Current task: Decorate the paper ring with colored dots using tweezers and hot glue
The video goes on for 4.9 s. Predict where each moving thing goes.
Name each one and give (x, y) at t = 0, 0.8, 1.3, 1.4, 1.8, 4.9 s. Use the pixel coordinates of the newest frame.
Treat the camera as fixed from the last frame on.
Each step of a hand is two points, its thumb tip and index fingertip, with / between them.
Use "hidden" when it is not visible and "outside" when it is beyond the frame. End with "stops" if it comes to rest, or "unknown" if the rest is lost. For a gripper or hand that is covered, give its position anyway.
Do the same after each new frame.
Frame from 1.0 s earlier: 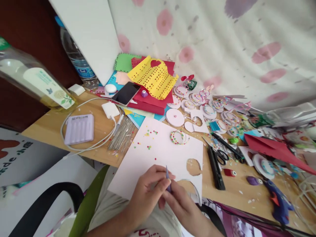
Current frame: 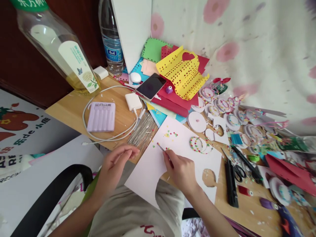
purple tweezers: (164, 153) (194, 172) (217, 193) (220, 199) (228, 208) (198, 200)
small red dot: (157, 144) (175, 156) (191, 174) (198, 177) (205, 184) (200, 177)
left hand: (131, 149)/(137, 152) (179, 158)/(179, 160) (189, 167)/(190, 181) (198, 173)/(199, 184) (207, 182)/(209, 191) (211, 192)/(187, 216)
right hand: (166, 153)/(166, 156) (193, 169)/(187, 175) (220, 192)/(211, 195) (222, 199)/(215, 201) (228, 207)/(222, 210) unknown

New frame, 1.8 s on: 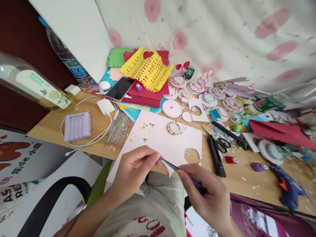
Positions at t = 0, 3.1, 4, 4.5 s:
purple tweezers: (181, 173) (155, 173) (158, 176) (158, 174)
blue hot glue gun: (287, 185) hidden (224, 165) (222, 164)
left hand: (158, 155)/(162, 163) (164, 163)/(148, 190) (166, 173)/(149, 202) (166, 171)/(149, 201)

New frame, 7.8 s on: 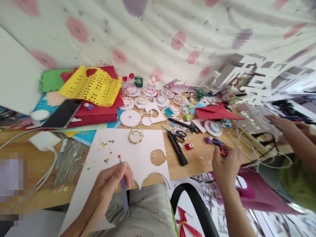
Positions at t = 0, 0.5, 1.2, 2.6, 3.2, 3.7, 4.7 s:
purple tweezers: (123, 186) (124, 172) (143, 147) (142, 148) stops
small red dot: (119, 156) (121, 147) (136, 135) (136, 139) hidden hidden hidden
left hand: (126, 163)/(128, 188) (126, 156)/(142, 172) (135, 143)/(130, 123) (132, 140)/(135, 131) stops
right hand: (211, 146)/(216, 147) (130, 166)/(119, 183) (144, 149)/(143, 154) (142, 150)/(140, 155) (142, 150)/(140, 156) stops

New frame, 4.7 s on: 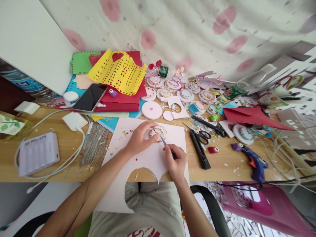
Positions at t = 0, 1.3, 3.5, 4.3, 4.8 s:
purple tweezers: (165, 144) (166, 144) (149, 157) (132, 158) (135, 157)
right hand: (166, 146)/(163, 152) (167, 146)/(163, 150) (152, 161)/(151, 163) (132, 158)/(139, 165) (135, 157)/(142, 164)

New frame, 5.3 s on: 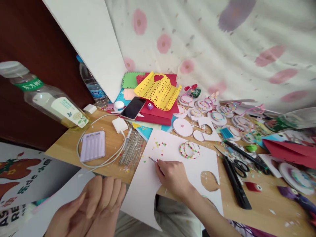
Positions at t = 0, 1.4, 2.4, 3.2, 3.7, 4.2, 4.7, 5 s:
purple tweezers: (156, 163) (209, 199) (188, 185) (202, 199) (204, 201) (173, 188) (179, 183) (187, 188)
blue hot glue gun: (306, 209) (306, 209) (306, 209) (306, 209) (306, 209) (306, 209) outside outside
small yellow dot: (149, 157) (189, 179) (150, 161) (182, 181) (184, 183) (171, 157) (184, 169) (193, 176)
left hand: (85, 190)/(88, 218) (186, 174)/(189, 184) (147, 158)/(145, 176) (183, 182)/(182, 190) (185, 184)/(187, 189) (174, 172)/(176, 186) (183, 184)/(180, 197) (191, 191)/(188, 205)
right hand: (159, 162)/(162, 173) (209, 199)/(204, 210) (190, 184)/(194, 198) (198, 199)/(197, 209) (201, 199)/(199, 213) (284, 201)/(266, 195) (301, 206)/outside (315, 210)/outside

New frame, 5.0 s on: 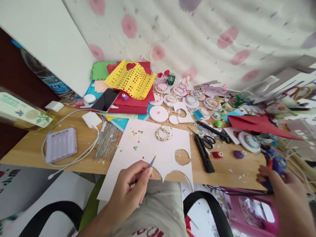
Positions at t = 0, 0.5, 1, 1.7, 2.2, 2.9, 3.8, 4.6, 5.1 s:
purple tweezers: (150, 167) (159, 175) (159, 174) (159, 174) (158, 174) (156, 167) (153, 156) (168, 162) (178, 147)
blue hot glue gun: (273, 163) (215, 158) (213, 157) (213, 157) (214, 157) (219, 155) (260, 168) (267, 167) (267, 167)
small yellow dot: (156, 155) (167, 164) (167, 163) (167, 163) (166, 163) (164, 158) (159, 146) (169, 140) (174, 135)
left hand: (151, 168)/(151, 181) (158, 179)/(159, 193) (157, 177)/(159, 193) (158, 176)/(158, 190) (157, 175)/(158, 191) (157, 169)/(156, 186) (155, 156)/(153, 169) (172, 152)/(170, 164) (165, 144)/(170, 143)
right hand: (254, 163)/(263, 170) (201, 166)/(220, 180) (204, 166)/(218, 178) (205, 166)/(215, 174) (205, 166)/(216, 176) (206, 163)/(220, 170) (249, 168)/(265, 183) (172, 161)/(163, 177) (180, 152)/(178, 163)

